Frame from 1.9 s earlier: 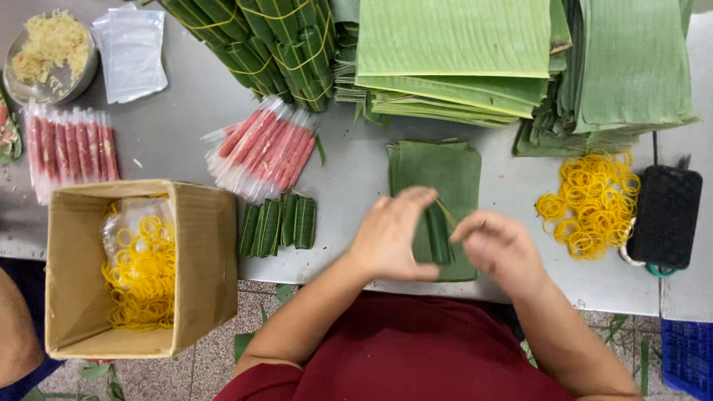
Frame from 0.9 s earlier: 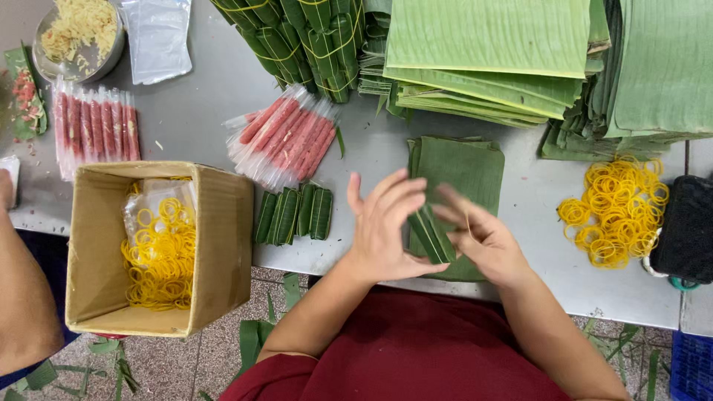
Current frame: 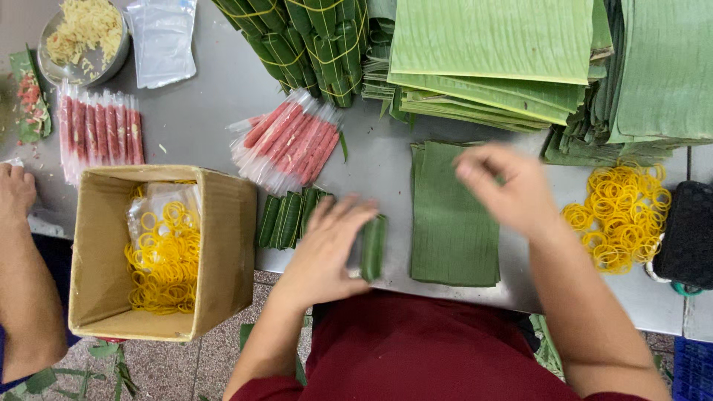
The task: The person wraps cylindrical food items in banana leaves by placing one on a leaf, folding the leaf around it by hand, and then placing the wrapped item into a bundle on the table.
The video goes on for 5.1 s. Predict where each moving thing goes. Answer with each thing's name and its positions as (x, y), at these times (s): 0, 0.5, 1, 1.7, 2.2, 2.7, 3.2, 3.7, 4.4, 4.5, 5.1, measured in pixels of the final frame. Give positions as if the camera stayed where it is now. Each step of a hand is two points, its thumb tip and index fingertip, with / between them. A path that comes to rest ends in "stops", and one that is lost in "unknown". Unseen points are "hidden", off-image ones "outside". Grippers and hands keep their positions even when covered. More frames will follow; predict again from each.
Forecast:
banana leaf wrapped roll: (373, 247) (359, 230) (347, 215) stops
large light green banana leaf: (490, 38) (539, 21) (500, 141) (494, 119) (439, 140) (395, 175) (534, 42) (524, 42) stops
torn banana leaf piece: hidden hidden hidden hidden hidden hidden (152, 255) (433, 261) (444, 293) (444, 286) (463, 208)
left hand: (372, 279)/(378, 211) (372, 248)/(365, 221) (442, 169)/(458, 154) (390, 174)/(417, 145) (412, 216)/(426, 176) (376, 215)/(377, 183) (255, 275)/(214, 225) (412, 216)/(443, 219) (456, 275)/(457, 272) (456, 270)/(452, 266) (285, 128)/(283, 120)
right hand: (462, 173)/(461, 166) (575, 41)/(574, 35) (562, 183)/(567, 152) (524, 165)/(512, 138) (499, 181)/(467, 162) (465, 222)/(468, 178) (566, 75)/(481, 89) (443, 294)/(424, 254) (455, 246)/(475, 248) (454, 250)/(465, 245) (448, 251)/(435, 233)

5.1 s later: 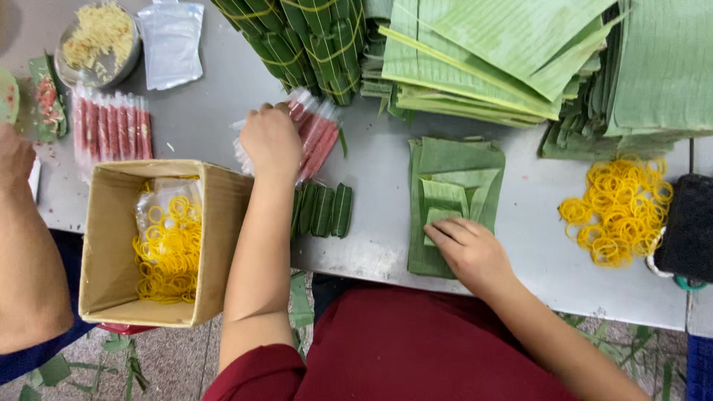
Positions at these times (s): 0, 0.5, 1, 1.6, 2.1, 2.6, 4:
banana leaf wrapped roll: hidden hidden hidden (465, 205) (466, 198) (457, 229) (460, 230)
torn banana leaf piece: (455, 200) (466, 196) (466, 196) (471, 188) (477, 182) (469, 212) (470, 211)
pink sausage in plastic sleeve: hidden (442, 218) (455, 226) hidden hidden hidden hidden
left hand: (282, 125)/(281, 117) (431, 216)/(439, 202) (433, 225)/(423, 226) (456, 210)/(458, 203) (455, 221)/(463, 206) (432, 271)/(430, 267) (433, 279)/(454, 241)
right hand: (442, 245)/(429, 227) (465, 237)/(460, 219) (480, 234)/(487, 233) (474, 229)/(473, 213) (478, 216)/(474, 193) (468, 288)/(468, 227) (476, 286)/(463, 221)

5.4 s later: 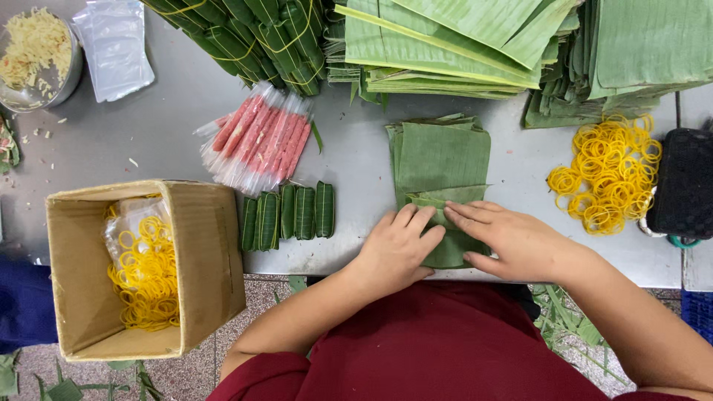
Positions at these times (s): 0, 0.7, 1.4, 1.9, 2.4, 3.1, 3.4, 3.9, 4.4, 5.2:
banana leaf wrapped roll: (441, 217) (443, 216) (447, 202) (444, 171) (443, 175) (450, 210) (456, 216) (458, 247) (451, 218) (474, 232)
left hand: (426, 273)/(438, 231) (437, 273)/(434, 224) (441, 215)/(439, 197) (437, 183)/(430, 168) (448, 191)/(435, 154) (453, 222)/(440, 161) (447, 268)/(437, 169) (441, 249)/(464, 206) (448, 259)/(437, 176) (472, 260)/(472, 200)
right hand: (470, 258)/(445, 208) (466, 243)/(446, 210) (453, 218)/(454, 198) (454, 187)/(453, 169) (472, 179)/(470, 147) (445, 252)/(445, 186) (464, 259)/(453, 195) (452, 253)/(442, 234) (481, 213)/(474, 185) (507, 193)/(480, 192)

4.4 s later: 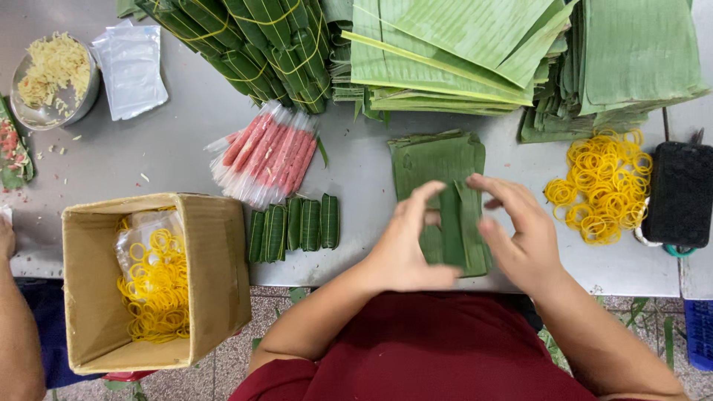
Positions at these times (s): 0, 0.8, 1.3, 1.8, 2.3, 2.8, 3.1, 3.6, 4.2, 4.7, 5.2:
banana leaf wrapped roll: (452, 228) (478, 241) (480, 249) (461, 249) (419, 210) (426, 242) (435, 226) (384, 292) (317, 228) stops
large light green banana leaf: (474, 30) (474, 30) (474, 30) (474, 30) (474, 30) (474, 30) (474, 30) (474, 30) (502, 16) (395, 143) (393, 143)
yellow rubber band: hidden hidden hidden (478, 209) (427, 236) (459, 224) (434, 225) hidden hidden hidden hidden
left hand: (450, 269)/(438, 188) (473, 270)/(472, 211) (470, 288)/(468, 210) (447, 286)/(455, 213) (407, 216)/(428, 178) (451, 272)/(400, 207) (454, 267)/(422, 185) (381, 334)/(398, 246) (314, 251)/(307, 217) (379, 180)/(384, 165) (277, 158)/(299, 140)
right hand: (481, 223)/(474, 197) (506, 204)/(480, 203) (625, 175)/(626, 168) (483, 228)/(470, 231) (435, 261)/(436, 252) (452, 247)/(435, 204) (449, 263)/(435, 219) (446, 217)/(441, 223) (517, 31)/(522, 20) (469, 209)/(470, 179) (487, 227)/(470, 228)

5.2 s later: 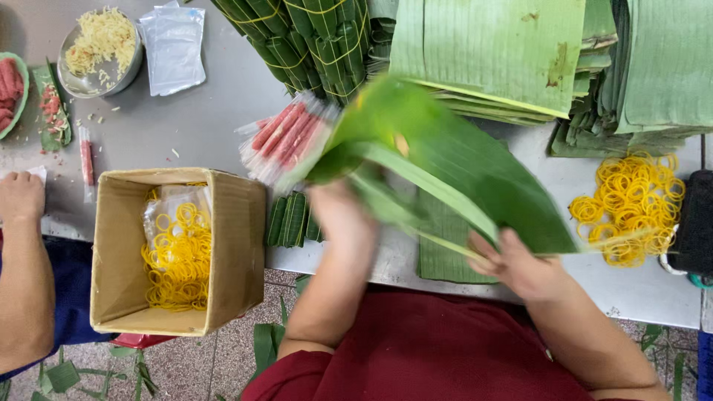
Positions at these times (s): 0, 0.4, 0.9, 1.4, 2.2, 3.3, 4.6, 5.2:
large light green banana leaf: (429, 150) (392, 144) (317, 146) (355, 165) (367, 173) (453, 270) (458, 208) (460, 203)
pink sausage in plastic sleeve: hidden hidden hidden hidden hidden hidden (456, 235) (445, 221)
thin banana leaf rib strip: hidden (479, 244) (537, 246) hidden hidden hidden hidden hidden
left hand: (312, 151)/(334, 138) (403, 200)/(427, 150) (324, 149)/(325, 134) (378, 173)/(365, 150) (351, 192)/(385, 128) (457, 284)/(451, 270) (437, 234)/(424, 239) (453, 228)/(453, 217)
right hand: (508, 244)/(490, 244) (459, 226)/(454, 230) (567, 213)/(547, 245) (516, 258)/(525, 234) (567, 225)/(554, 210) (459, 259)/(474, 253) (480, 242)/(488, 243) (472, 232)/(473, 218)

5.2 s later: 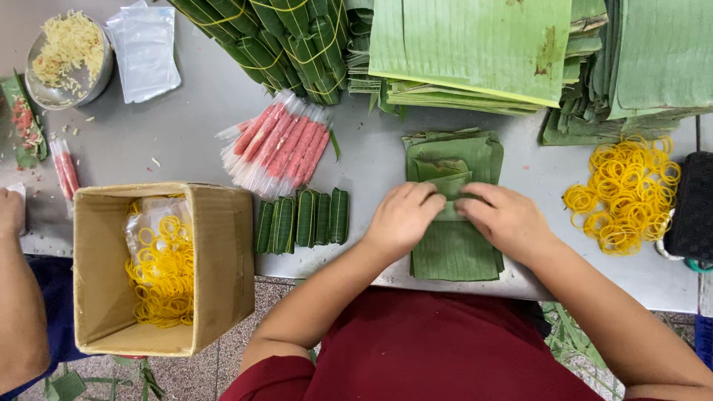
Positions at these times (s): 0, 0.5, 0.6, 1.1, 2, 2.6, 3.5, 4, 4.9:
banana leaf wrapped roll: (450, 209) (448, 193) (442, 191) (456, 232) (458, 223) (447, 168) (450, 221) (458, 237) (461, 272)
large light green banana leaf: (448, 189) (446, 177) (444, 177) (446, 217) hidden hidden hidden hidden hidden
pink sausage in plastic sleeve: (434, 208) (424, 196) (422, 194) hidden hidden hidden hidden hidden hidden
left hand: (442, 215)/(441, 204) (445, 224)/(442, 211) (444, 276)/(441, 254) (444, 244)/(449, 232) (447, 232)/(448, 214) (442, 180)/(440, 156) (453, 237)/(458, 204) (450, 284)/(442, 190) (449, 266)/(489, 255)
right hand: (461, 218)/(461, 204) (465, 208)/(454, 186) (466, 207)/(455, 183) (465, 250)/(460, 229) (467, 233)/(462, 212) (463, 184)/(452, 164) (457, 267)/(452, 219) (465, 276)/(456, 222) (451, 275)/(454, 254)

